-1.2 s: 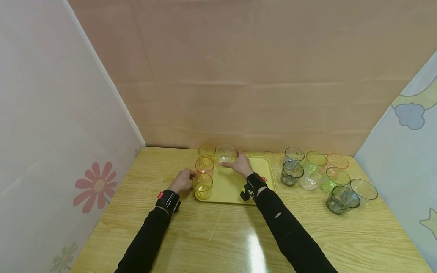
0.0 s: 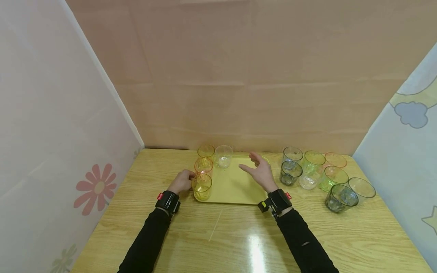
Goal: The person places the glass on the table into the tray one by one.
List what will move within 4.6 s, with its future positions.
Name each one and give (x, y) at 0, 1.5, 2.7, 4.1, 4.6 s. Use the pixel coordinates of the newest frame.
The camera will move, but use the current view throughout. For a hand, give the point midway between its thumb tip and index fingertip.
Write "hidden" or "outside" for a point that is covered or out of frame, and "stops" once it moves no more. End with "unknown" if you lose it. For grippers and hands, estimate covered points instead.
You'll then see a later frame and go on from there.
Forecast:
dark gray glass: (341, 199) (341, 199) (338, 196) (334, 189) (321, 181)
right hand: (249, 160) (312, 173) (346, 190) (338, 184) (326, 176)

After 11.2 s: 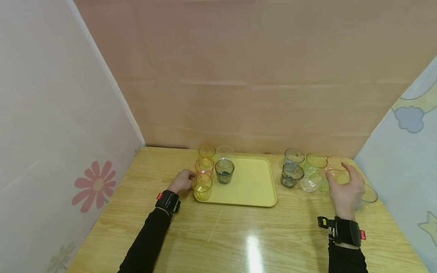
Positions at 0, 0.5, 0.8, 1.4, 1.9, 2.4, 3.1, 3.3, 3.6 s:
pale blue glass: (366, 195) (366, 195) (366, 195) (359, 194) (361, 194) (364, 188) (352, 176) (343, 174) (323, 172)
right hand: (342, 168) (374, 182) (375, 189) (369, 192) (370, 189) (372, 183) (355, 170) (345, 167) (327, 168)

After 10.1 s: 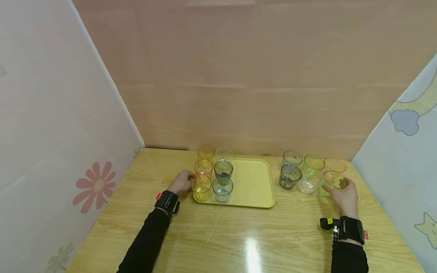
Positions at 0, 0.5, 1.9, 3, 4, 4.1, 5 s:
green glass: (333, 184) (338, 184) (338, 175) (290, 164) (255, 158) (252, 157) (242, 158)
right hand: (344, 182) (346, 181) (341, 168) (292, 162) (257, 155) (254, 154) (243, 156)

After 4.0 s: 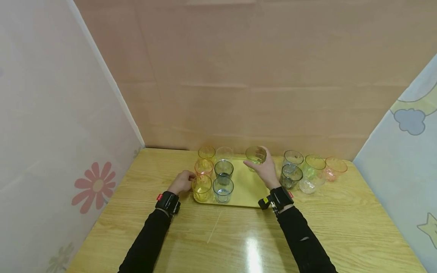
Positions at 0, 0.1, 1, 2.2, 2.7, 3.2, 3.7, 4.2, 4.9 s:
green glass: (255, 158) (252, 157) (242, 157) stops
right hand: (257, 155) (255, 154) (244, 156) (249, 157) (256, 158) (283, 159) (316, 164) (324, 174) (319, 177)

